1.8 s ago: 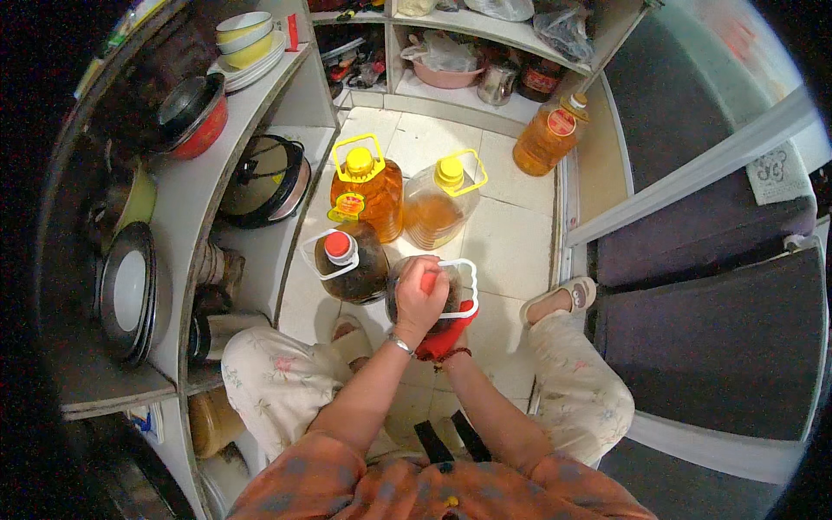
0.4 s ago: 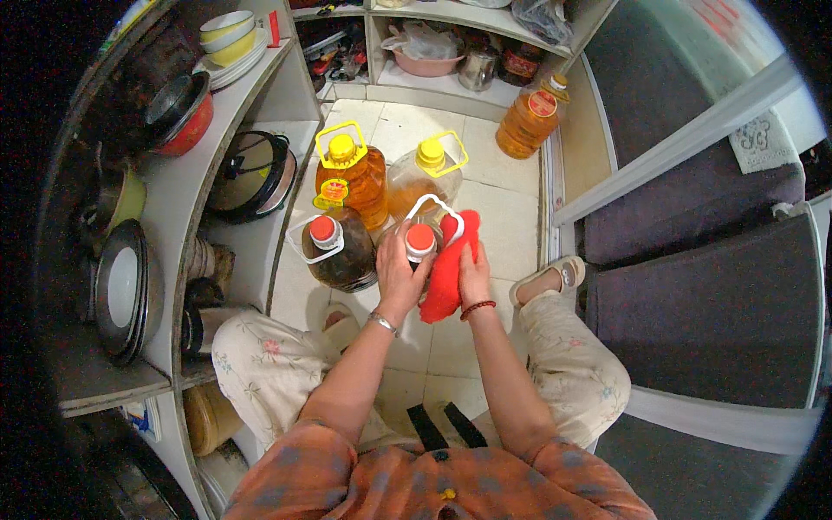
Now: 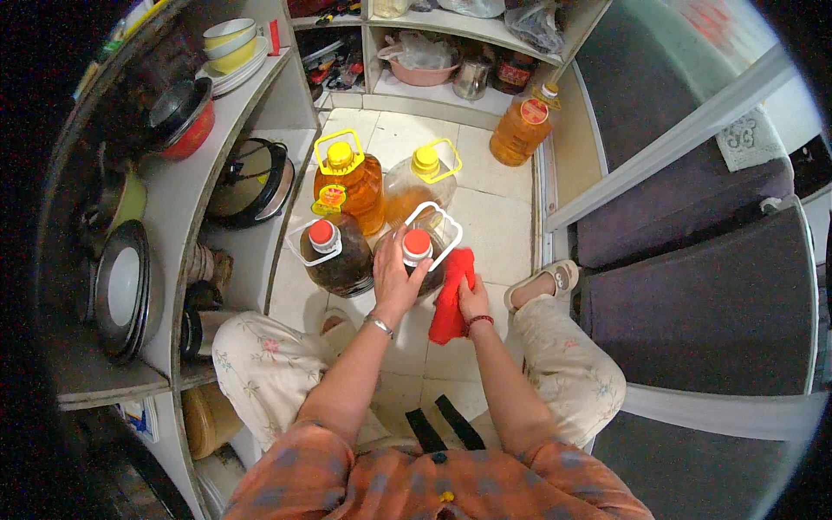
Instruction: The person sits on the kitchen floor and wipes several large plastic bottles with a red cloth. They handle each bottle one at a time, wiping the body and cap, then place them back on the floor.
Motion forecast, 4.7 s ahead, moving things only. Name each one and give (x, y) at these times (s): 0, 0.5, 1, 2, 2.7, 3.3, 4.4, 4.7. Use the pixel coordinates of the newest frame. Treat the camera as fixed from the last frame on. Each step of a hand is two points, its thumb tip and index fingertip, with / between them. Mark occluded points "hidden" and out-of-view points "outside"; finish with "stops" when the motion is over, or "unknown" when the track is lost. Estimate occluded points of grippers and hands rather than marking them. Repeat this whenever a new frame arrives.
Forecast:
dark liquid bottle with red cap and white handle: (421, 257) (417, 255) (412, 258) (413, 250) (415, 258) (415, 258) (411, 258) (411, 272)
red cloth: (451, 294) (445, 270) (444, 274) (445, 266) (424, 305) (428, 299) (391, 309) (390, 290)
left hand: (426, 261)/(402, 226) (423, 266)/(398, 228) (423, 266)/(395, 229) (421, 273)/(390, 242) (413, 274)/(385, 244) (423, 270)/(392, 235) (370, 288)/(372, 281) (367, 279)/(364, 274)
right hand: (461, 275)/(462, 272) (452, 258)/(454, 244) (450, 259)/(456, 236) (452, 235)/(437, 237) (430, 285)/(419, 289) (444, 281)/(414, 276) (417, 298)/(424, 275) (423, 260)/(425, 236)

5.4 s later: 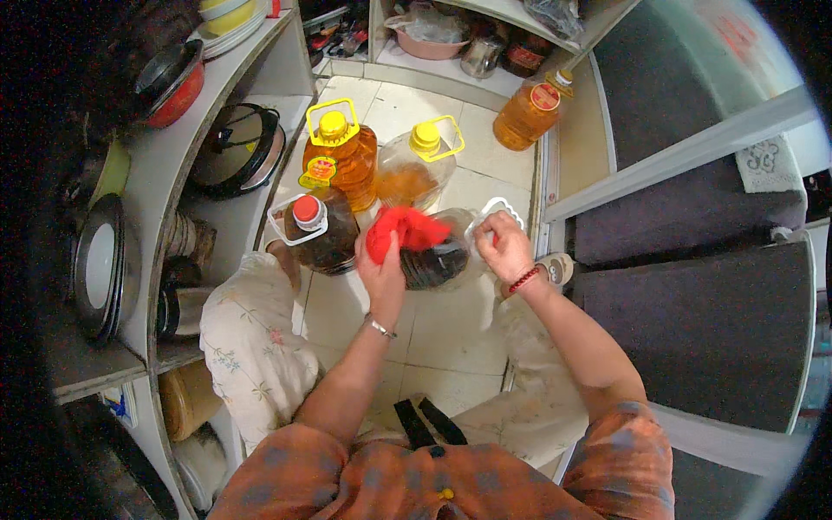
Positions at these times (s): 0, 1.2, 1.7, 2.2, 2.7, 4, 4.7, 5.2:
dark liquid bottle with red cap and white handle: (445, 252) (444, 260) (447, 262) (445, 258) (439, 251) (451, 274) (447, 268) (477, 279)
red cloth: (403, 231) (396, 240) (391, 246) (428, 221) (395, 275) (419, 239) (407, 247) (472, 229)
left hand: (391, 239)/(379, 222) (419, 241)/(416, 237) (406, 248)/(396, 245) (434, 238)/(428, 228) (392, 252)/(410, 256) (424, 260)/(409, 248) (404, 259)/(413, 260) (471, 263)/(463, 236)
right hand: (480, 237)/(483, 234) (477, 258)/(478, 254) (489, 255)/(492, 253) (487, 249)/(489, 247) (486, 239)/(486, 237) (460, 279)/(483, 258) (461, 252)/(466, 247) (494, 253)/(494, 247)

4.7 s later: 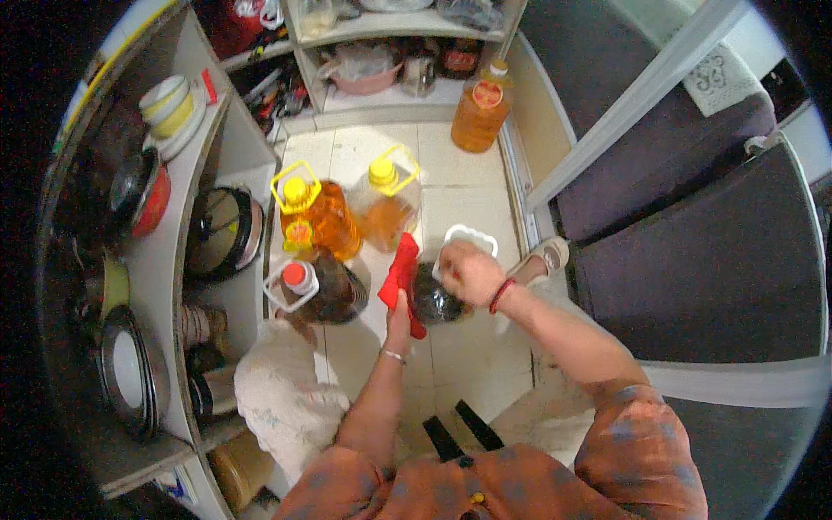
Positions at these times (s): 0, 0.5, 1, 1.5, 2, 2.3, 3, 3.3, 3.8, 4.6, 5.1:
dark liquid bottle with red cap and white handle: (439, 289) (471, 292) (470, 280) (461, 276) (470, 268) (464, 268) (462, 272) (475, 276) (475, 273) (473, 286) (480, 271)
red cloth: (402, 278) (453, 244) (415, 282) (414, 263) (425, 285) (415, 277) (408, 282) (438, 281) (441, 264) (459, 242) (448, 261)
left hand: (401, 291)/(411, 288) (462, 277)/(447, 253) (432, 288)/(426, 284) (420, 281)/(418, 273) (438, 291)/(432, 288) (431, 288)/(413, 286) (412, 263)/(401, 263) (450, 282)/(445, 273) (451, 260)/(430, 247) (460, 257)/(444, 233) (454, 278)/(435, 259)
right hand: (446, 270)/(450, 264) (478, 261)/(477, 255) (495, 243)/(492, 246) (480, 242)/(477, 244) (501, 227)/(496, 233) (510, 226)/(505, 232) (504, 227)/(500, 229) (498, 227)/(496, 230) (505, 229)/(500, 233) (495, 238)/(490, 242) (510, 227)/(505, 232)

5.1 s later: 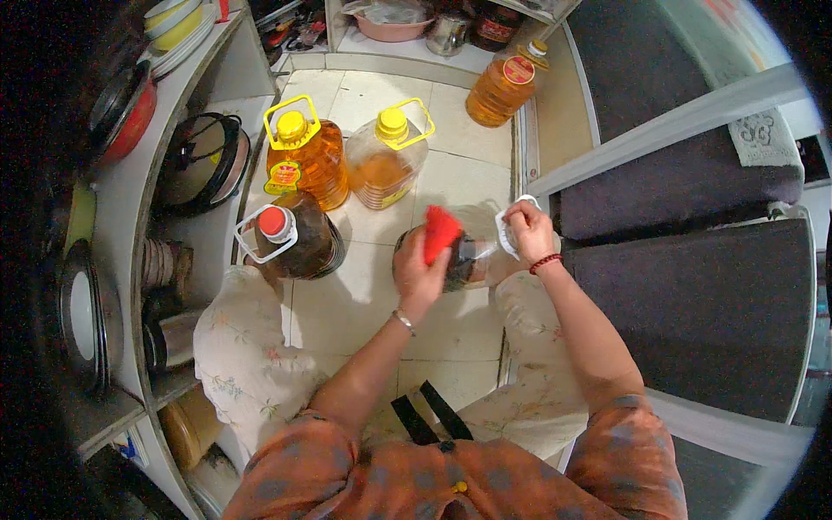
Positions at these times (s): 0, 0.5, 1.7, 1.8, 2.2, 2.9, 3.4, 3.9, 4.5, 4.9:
dark liquid bottle with red cap and white handle: (468, 250) (458, 249) (455, 244) (431, 243) (414, 248) stops
red cloth: (441, 234) (392, 267) (416, 255) (391, 249) (366, 249) (372, 241) (366, 228) (380, 227) (381, 218) (371, 221)
left hand: (443, 253)/(427, 229) (396, 254)/(383, 246) (417, 249)/(398, 231) (391, 246)/(373, 233) (363, 235)/(355, 224) (347, 214)/(372, 205) (327, 180)/(369, 176) (315, 184)/(373, 171) (315, 178)/(371, 163) (294, 184)/(362, 164)
right hand: (513, 213)/(506, 216) (523, 213)/(515, 217) (491, 212)/(492, 215) (446, 222)/(453, 219) (408, 221)/(429, 207) (396, 228)/(409, 216) (456, 224)/(448, 217) (523, 361)/(535, 352) (515, 376)/(524, 370) (452, 391)/(461, 384)

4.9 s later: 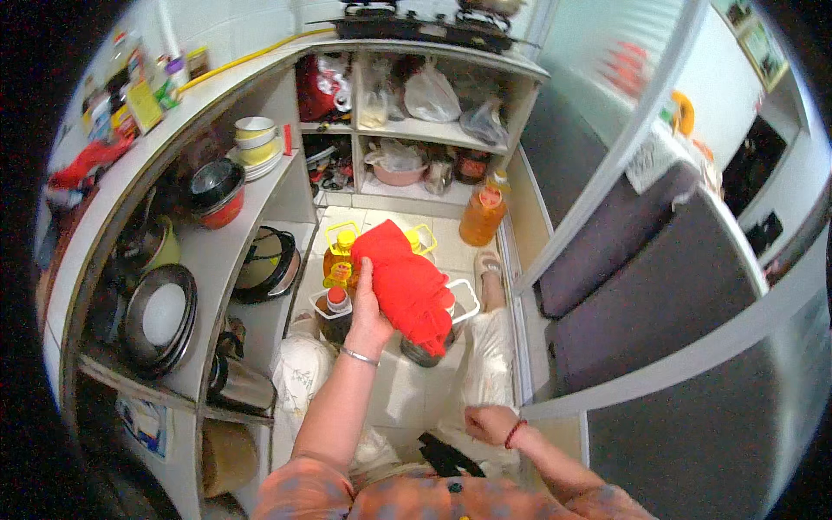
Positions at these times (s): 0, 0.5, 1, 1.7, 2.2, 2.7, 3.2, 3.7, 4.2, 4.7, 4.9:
dark liquid bottle with red cap and white handle: (429, 343) (429, 343) (429, 343) (429, 343) (433, 330) (414, 338) (411, 345) (407, 348) (408, 345) (402, 333) (400, 333)
red cloth: (404, 283) (433, 325) (474, 366) (453, 298) (490, 285) (428, 311) (450, 322) (459, 355) (447, 363) (434, 359) (430, 351)
left hand: (364, 258)/(397, 254) (413, 328)/(424, 324) (404, 325)/(415, 325) (413, 288)/(413, 282) (450, 310)/(443, 296) (410, 318)/(406, 307) (401, 337)/(395, 327) (390, 340)/(385, 329) (397, 332)/(390, 325) (395, 330)/(384, 320) (395, 329)/(384, 321)
right hand: (468, 426)/(475, 421) (417, 363)/(442, 319) (471, 356)/(481, 332) (467, 311)/(455, 291) (491, 288)/(493, 269) (448, 327)/(438, 308) (447, 329)/(449, 311) (450, 336)/(454, 338) (441, 346)/(448, 341) (430, 342)/(439, 339) (429, 335)/(440, 333)

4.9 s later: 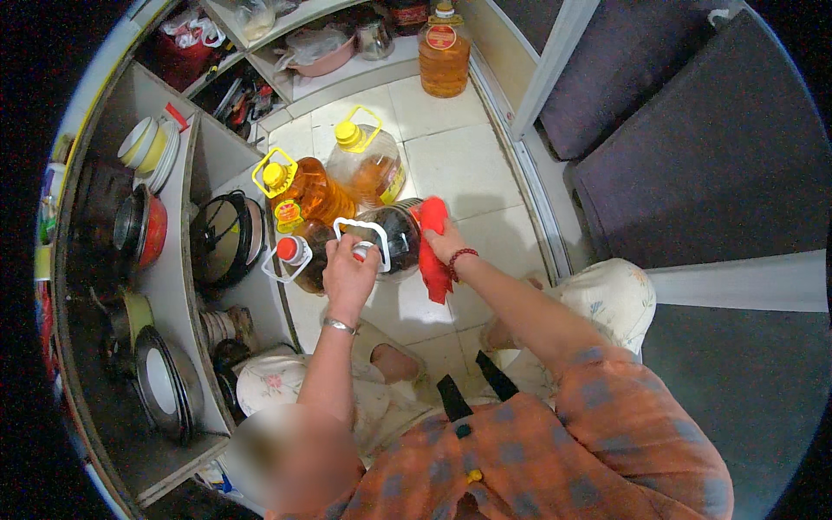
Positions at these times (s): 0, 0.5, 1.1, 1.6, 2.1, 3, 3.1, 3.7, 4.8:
dark liquid bottle with red cap and white handle: (390, 239) (389, 248) (394, 253) (394, 254) (405, 266) (414, 255) (413, 256) (410, 261) (399, 260)
red cloth: (433, 247) (429, 214) (406, 215) (413, 196) (387, 232) (444, 224) (445, 224) (399, 237) (435, 237)
left hand: (373, 250)/(358, 245) (377, 261)/(363, 252) (380, 260)/(366, 250) (382, 259)/(367, 248) (400, 277)/(388, 259) (427, 293)/(411, 265) (424, 294)/(410, 266) (422, 280)/(394, 262) (401, 272)/(384, 251)
right hand: (423, 231)/(437, 220) (424, 195)/(420, 190) (410, 204)/(411, 182) (428, 178)/(425, 171) (392, 239)/(391, 212) (428, 215)/(431, 206) (425, 217)/(428, 207) (399, 253)/(391, 225) (425, 230)/(428, 212)

